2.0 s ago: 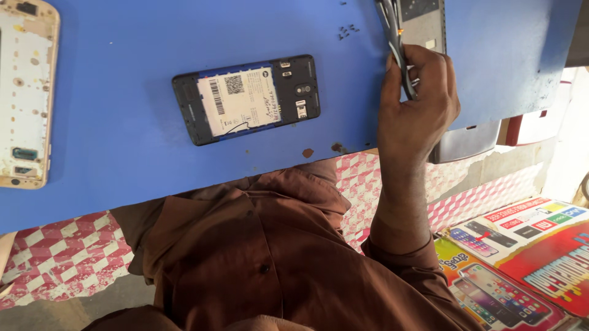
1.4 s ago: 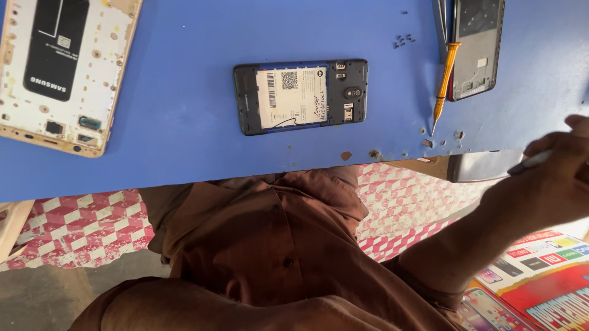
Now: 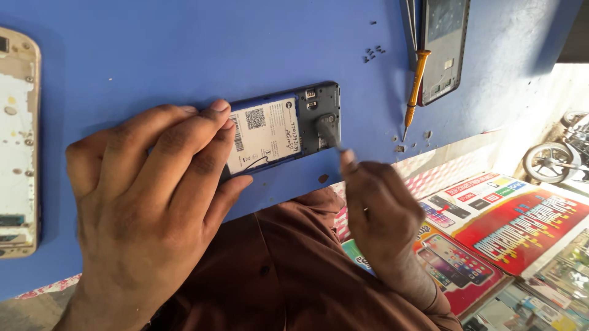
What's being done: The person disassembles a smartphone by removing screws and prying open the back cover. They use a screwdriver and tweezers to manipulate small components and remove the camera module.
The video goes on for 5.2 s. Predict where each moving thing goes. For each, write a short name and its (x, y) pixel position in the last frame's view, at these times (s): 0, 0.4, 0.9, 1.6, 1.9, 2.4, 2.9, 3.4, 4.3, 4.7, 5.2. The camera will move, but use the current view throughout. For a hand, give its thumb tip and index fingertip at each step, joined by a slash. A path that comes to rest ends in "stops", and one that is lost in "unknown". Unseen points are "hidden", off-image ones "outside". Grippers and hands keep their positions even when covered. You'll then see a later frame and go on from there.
grey toothbrush: (342, 153) (359, 136) (354, 142) (342, 180) (349, 186) (366, 171) (369, 145) (356, 152) (355, 154) (342, 174) (358, 145)
black smartphone with white label: (271, 131) (270, 129) (271, 130) (271, 138) (270, 145) (267, 149) (268, 145) (270, 136) (267, 139) (268, 138) (271, 136)
left hand: (249, 177)/(225, 128) (246, 173)/(218, 125) (244, 173)/(219, 131) (243, 192)/(219, 138) (242, 200)/(218, 155) (243, 206)/(215, 163) (245, 207)/(218, 155) (250, 193)/(226, 148) (251, 190)/(226, 155) (252, 194)/(227, 157) (255, 193)/(233, 152)
right hand: (355, 164)/(351, 153) (353, 160)/(351, 155) (351, 166)/(344, 151) (368, 198)/(341, 175) (379, 208)/(336, 176) (396, 207)/(347, 182) (381, 172)/(350, 152) (366, 167)/(351, 147) (356, 184)/(348, 164) (355, 180)/(351, 164) (362, 172)/(355, 151)

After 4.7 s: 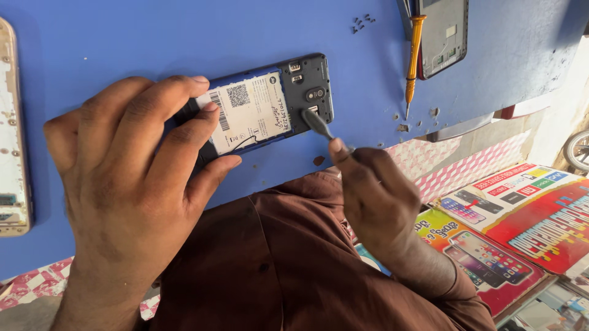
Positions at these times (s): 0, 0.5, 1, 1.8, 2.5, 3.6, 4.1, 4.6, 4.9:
grey toothbrush: (338, 145) (352, 113) (343, 120) (333, 119) (333, 120) (351, 97) (341, 108) (351, 92) (360, 137)
left hand: (239, 167)/(206, 124) (241, 164)/(210, 117) (238, 162)/(207, 114) (237, 158)/(204, 111) (236, 161)/(204, 111) (234, 158)/(202, 112) (232, 158)/(203, 121) (238, 161)/(210, 123) (240, 164)/(212, 130)
right hand: (353, 152)/(345, 132) (360, 142)/(348, 118) (366, 140)/(349, 119) (361, 137)/(340, 111) (356, 148)/(336, 121) (359, 129)/(341, 100) (362, 138)/(349, 108) (371, 123)/(361, 94) (371, 155)/(363, 128)

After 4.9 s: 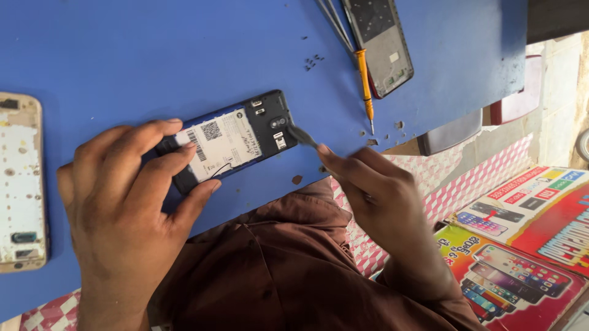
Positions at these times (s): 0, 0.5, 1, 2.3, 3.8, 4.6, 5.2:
grey toothbrush: (322, 149) (298, 161) (332, 149) (264, 115) (292, 90) (286, 96) (287, 108)
black smartphone with white label: (229, 141) (218, 140) (207, 131) (206, 137) (210, 125) (220, 123) (219, 128)
left hand: (217, 186)/(186, 157) (209, 189)/(178, 161) (199, 179)/(173, 156) (200, 188)/(158, 136) (212, 175)/(159, 115) (212, 175)/(165, 114) (215, 183)/(166, 119)
right hand: (337, 165)/(322, 140) (318, 175)/(302, 157) (331, 165)/(324, 152) (292, 139)/(266, 118) (291, 116)/(287, 105) (301, 122)/(282, 103) (307, 128)/(295, 107)

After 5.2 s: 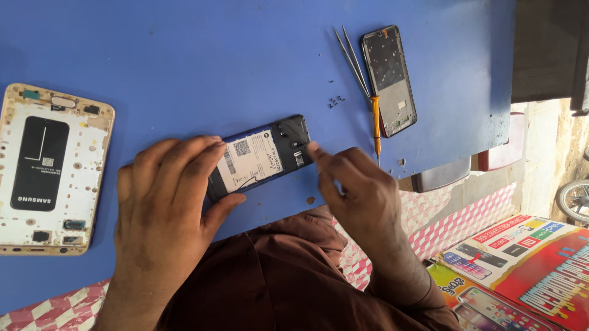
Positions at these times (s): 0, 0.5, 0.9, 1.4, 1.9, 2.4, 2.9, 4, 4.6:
grey toothbrush: (310, 145) (334, 138) (334, 170) (331, 191) (323, 204) (324, 187) (316, 178) (313, 150) (302, 147)
left hand: (243, 201)/(216, 145) (242, 207)/(223, 162) (240, 207)/(226, 168) (242, 209)/(229, 172) (239, 208)/(224, 169) (241, 206)/(224, 170) (240, 208)/(224, 174) (238, 207)/(222, 172) (239, 203)/(221, 169)
right hand: (325, 163)/(318, 145) (329, 155)/(334, 150) (337, 186)/(339, 177) (337, 204)/(335, 196) (331, 202)/(335, 204) (331, 198)/(324, 183) (325, 199)/(318, 182) (319, 171)/(311, 160) (314, 168)/(303, 149)

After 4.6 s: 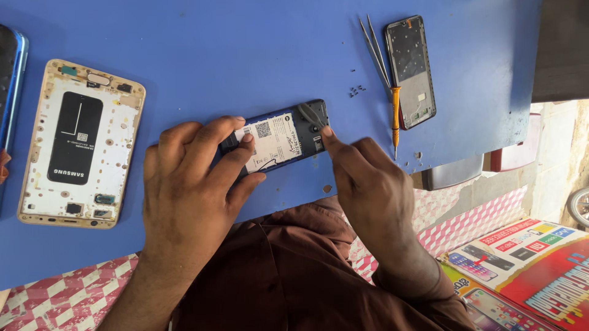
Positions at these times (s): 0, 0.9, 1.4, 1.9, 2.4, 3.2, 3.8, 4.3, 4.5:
grey toothbrush: (325, 131) (329, 146) (319, 153) (324, 148) (341, 120) (451, 88) (448, 79) stops
black smartphone with white label: (276, 140) (275, 139) (277, 140) (278, 141) (279, 142) (286, 138) (297, 132) (292, 133) (292, 132)
left hand: (261, 183)/(246, 148) (262, 182)/(246, 146) (262, 183)/(246, 147) (262, 184)/(247, 148) (262, 184)/(248, 144) (268, 179)/(251, 118) (279, 171)/(263, 111) (274, 179)/(255, 114) (274, 175)/(254, 111)
right hand: (336, 152)/(327, 132) (339, 156)/(333, 147) (337, 165)/(323, 149) (348, 159)/(333, 141) (362, 144)/(345, 125) (450, 95)/(463, 80) (453, 86)/(473, 66) (475, 83)/(485, 77) (415, 119)/(429, 126)

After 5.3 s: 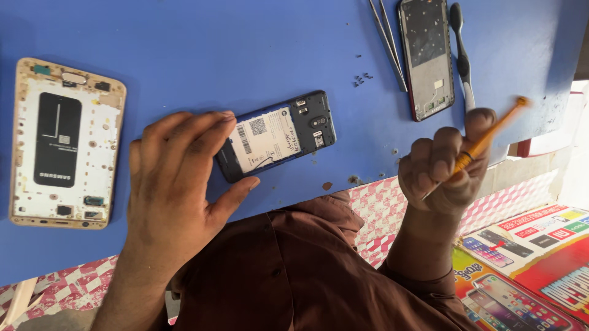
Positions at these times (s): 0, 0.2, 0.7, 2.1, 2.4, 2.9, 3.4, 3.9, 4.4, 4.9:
orange screwdriver: (477, 150) (426, 115) (364, 129) (346, 135) (349, 134) (341, 134) (328, 134) (328, 134) (329, 130) (334, 135)
black smartphone with white label: (273, 136) (272, 137) (272, 133) (262, 129) stops
left hand: (259, 182)/(230, 122) (258, 183)/(229, 121) (256, 184)/(231, 118) (248, 181)/(224, 117) stops
right hand: (458, 176)/(475, 121) (401, 136)/(487, 63) (338, 125)/(409, 95) (319, 128)/(367, 110) (320, 127)/(374, 106) (316, 129)/(359, 110) (306, 126)/(328, 101) (312, 122)/(328, 103) (314, 130)/(337, 101) (321, 134)/(335, 116)

